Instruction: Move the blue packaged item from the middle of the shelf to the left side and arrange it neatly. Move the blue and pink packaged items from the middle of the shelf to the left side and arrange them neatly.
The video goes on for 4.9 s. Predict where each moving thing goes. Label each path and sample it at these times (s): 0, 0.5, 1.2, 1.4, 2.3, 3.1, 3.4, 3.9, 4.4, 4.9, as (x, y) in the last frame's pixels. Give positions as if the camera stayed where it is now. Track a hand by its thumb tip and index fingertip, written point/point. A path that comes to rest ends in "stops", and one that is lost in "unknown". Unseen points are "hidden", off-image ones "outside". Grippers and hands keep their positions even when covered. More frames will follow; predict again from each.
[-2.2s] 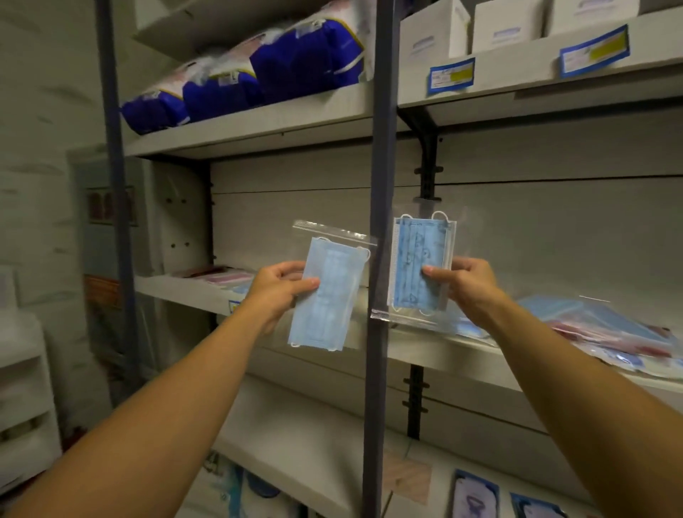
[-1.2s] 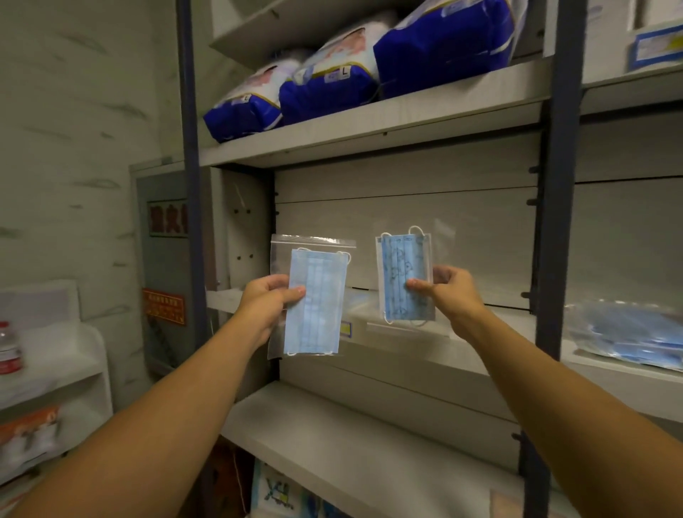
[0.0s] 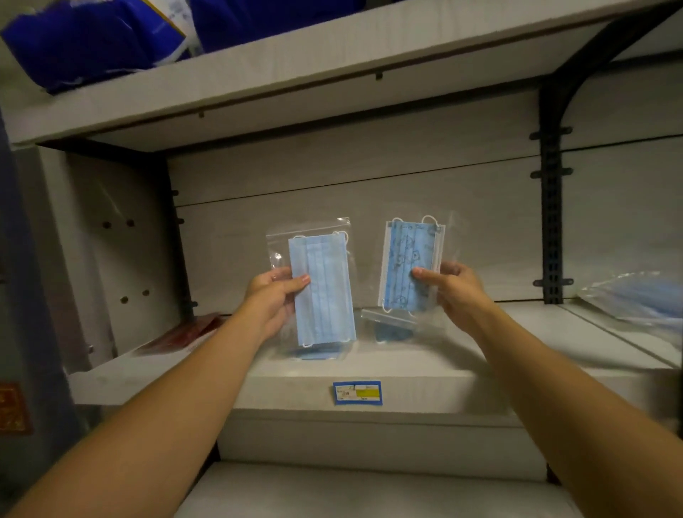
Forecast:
plain light blue mask in clear bag: (321, 289) (321, 298) (317, 322) (319, 333) (325, 336) stops
patterned blue mask in clear bag: (411, 266) (403, 259) (401, 274) (407, 271) (396, 322) stops
left hand: (310, 284)/(305, 277) (313, 289)/(308, 285) (314, 310)/(307, 307) (316, 322)/(309, 313) (302, 301)/(296, 292) (314, 305)/(310, 295) (314, 293)/(317, 288) (347, 314)/(351, 312) (433, 394)/(433, 387) (554, 402)/(545, 393)
right hand: (413, 275)/(414, 267) (406, 267)/(406, 258) (406, 281)/(406, 273) (410, 279)/(409, 271) (400, 323)/(420, 319) (419, 302)/(434, 287) (449, 310)/(463, 295) (533, 348)/(543, 327) outside outside

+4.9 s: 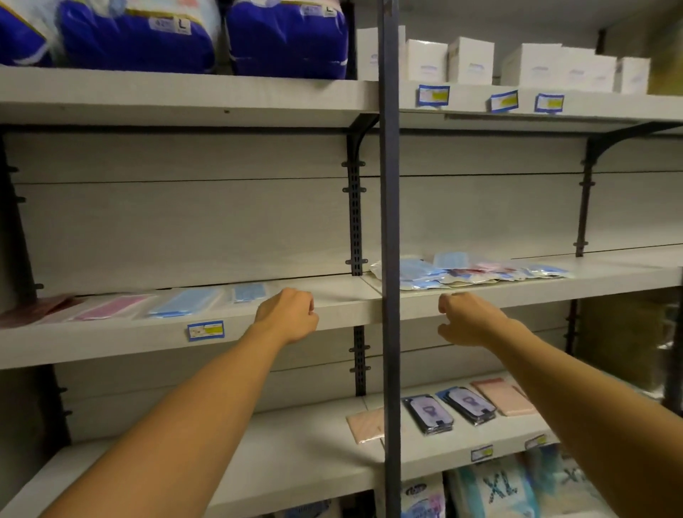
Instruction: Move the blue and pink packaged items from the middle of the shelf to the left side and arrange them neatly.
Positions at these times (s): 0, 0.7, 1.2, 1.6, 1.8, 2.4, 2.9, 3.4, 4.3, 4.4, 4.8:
plain light blue mask in clear bag: (451, 260) (451, 260) (451, 260) (451, 260) (451, 260) (451, 260) (451, 260) (435, 263) (428, 265) stops
pink patterned mask in clear bag: hidden hidden (488, 266) (488, 266) (488, 266) (488, 266) (488, 266) (488, 266) (499, 256) stops
left hand: (309, 311)/(309, 310) (385, 272)/(383, 277) (401, 279)/(398, 283) (430, 274)/(425, 274) (432, 268)/(428, 270) (425, 251)/(421, 256) (445, 254)/(432, 253) (435, 261)/(413, 253) (419, 259)/(400, 251) (414, 259)/(399, 250) (410, 260)/(400, 253)
right hand: (439, 324)/(439, 308) (496, 278)/(496, 268) (530, 278)/(527, 270) (543, 274)/(536, 267) (533, 270)/(529, 263) (496, 255)/(491, 249) (483, 259)/(481, 254) (465, 257)/(467, 251) (478, 256)/(477, 259) stops

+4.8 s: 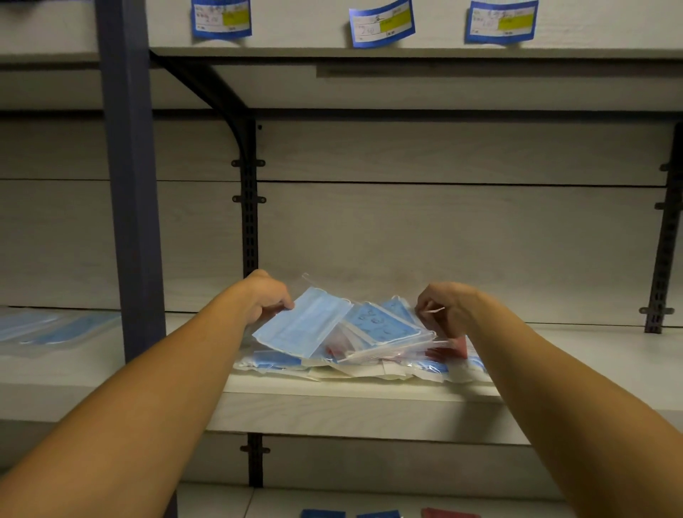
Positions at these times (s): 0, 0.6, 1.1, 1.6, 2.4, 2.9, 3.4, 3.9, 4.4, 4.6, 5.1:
plain light blue mask in clear bag: (304, 321) (301, 317) (306, 291) (329, 276) (95, 342) outside outside outside outside outside outside
pink patterned mask in clear bag: (435, 333) (433, 322) (438, 292) (479, 296) (309, 327) (12, 357) outside outside outside outside outside
left hand: (290, 311)/(287, 296) (290, 305)/(281, 292) (302, 281)/(293, 264) (309, 264)/(297, 241) (74, 316)/(54, 276) outside outside outside outside outside outside
right hand: (420, 319)/(420, 321) (418, 316)/(429, 317) (438, 286)/(450, 267) (470, 277)/(464, 267) (295, 286)/(306, 270) (82, 290)/(99, 286) outside outside outside outside outside

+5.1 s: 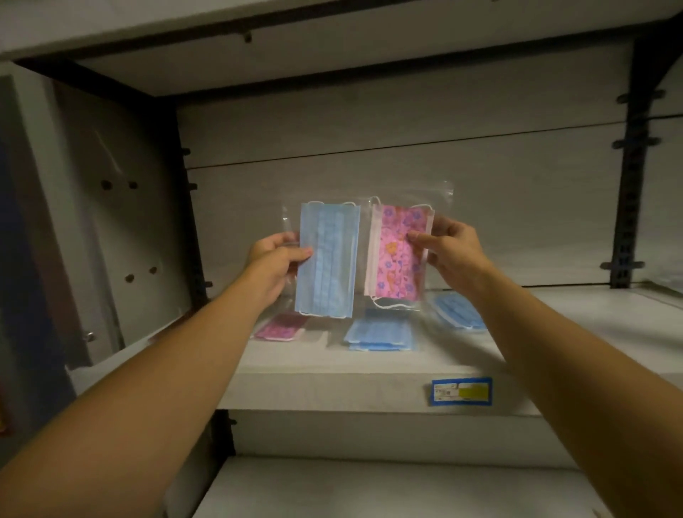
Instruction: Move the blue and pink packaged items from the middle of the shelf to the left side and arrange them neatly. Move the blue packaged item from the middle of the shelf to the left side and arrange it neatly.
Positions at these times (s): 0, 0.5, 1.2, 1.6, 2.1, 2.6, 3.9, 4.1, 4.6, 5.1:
plain light blue mask in clear bag: (328, 260) (358, 272) (376, 308) (380, 320) stops
pink patterned mask in clear bag: (398, 252) (423, 244) (451, 230) (451, 231) (416, 244) (306, 256) (286, 322) (288, 322) (293, 318) (293, 318)
left hand: (311, 256)/(304, 243) (346, 269)/(343, 259) (364, 301)/(361, 291) (373, 315)/(344, 285) (327, 291)/(328, 278) (230, 286)/(236, 277) (232, 287)/(237, 271) (239, 289)/(243, 272) (251, 280)/(259, 269) (323, 281)/(326, 276)
right hand: (405, 242)/(411, 232) (434, 236)/(442, 229) (466, 223)/(471, 215) (465, 223)/(469, 215) (429, 234)/(434, 225) (319, 247)/(329, 239) (288, 315)/(329, 285) (293, 306)/(331, 283) (329, 281)/(336, 275) (431, 298)/(439, 285)

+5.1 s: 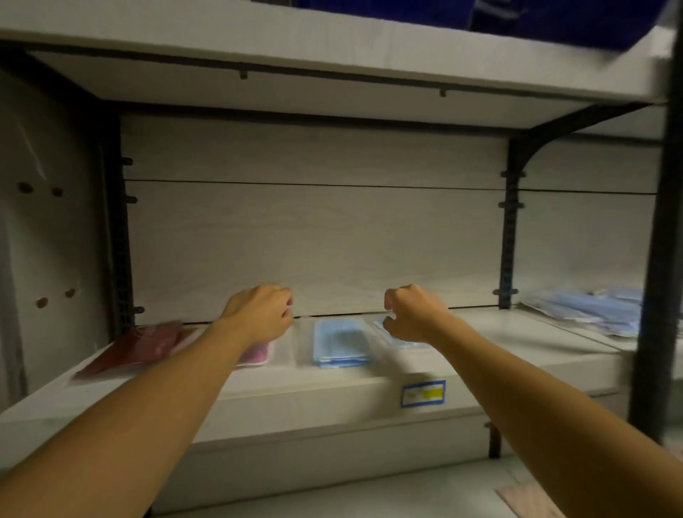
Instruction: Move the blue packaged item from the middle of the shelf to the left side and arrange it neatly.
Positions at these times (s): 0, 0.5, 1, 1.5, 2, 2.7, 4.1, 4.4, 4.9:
patterned blue mask in clear bag: hidden (660, 299) (660, 299) (660, 299) (660, 299) (660, 299) (671, 300) (659, 304) (645, 311)
left hand: (289, 305)/(289, 300) (431, 324)/(423, 320) (533, 336)/(518, 333) (602, 313)/(585, 308) (604, 318)/(585, 313) outside (670, 293)/(646, 302) (661, 302)/(640, 305) (656, 306)/(619, 298)
right hand: (386, 318)/(390, 307) (537, 352)/(533, 339) outside outside outside outside outside outside outside

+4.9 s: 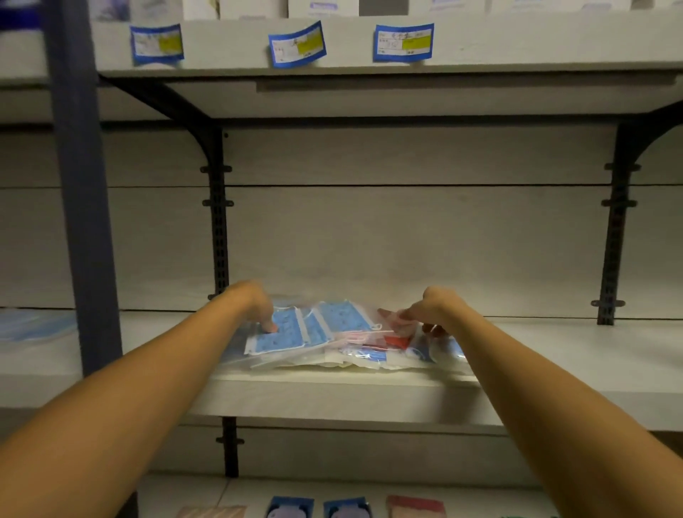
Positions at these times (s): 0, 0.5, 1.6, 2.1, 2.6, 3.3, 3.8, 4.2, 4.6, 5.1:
patterned blue mask in clear bag: (277, 331) (261, 324) (175, 290) outside outside outside outside outside outside outside
patterned blue mask in clear bag: (345, 317) (352, 314) (303, 243) (59, 264) outside outside outside outside outside outside
left hand: (279, 325)/(256, 313) (252, 327)/(238, 311) (157, 277)/(151, 274) outside outside outside outside outside outside outside
right hand: (393, 315)/(419, 323) (380, 319)/(388, 321) (317, 247)/(322, 234) (107, 257)/(115, 246) (3, 265)/(18, 267) outside outside outside outside/(8, 225) (63, 249)/(76, 248)

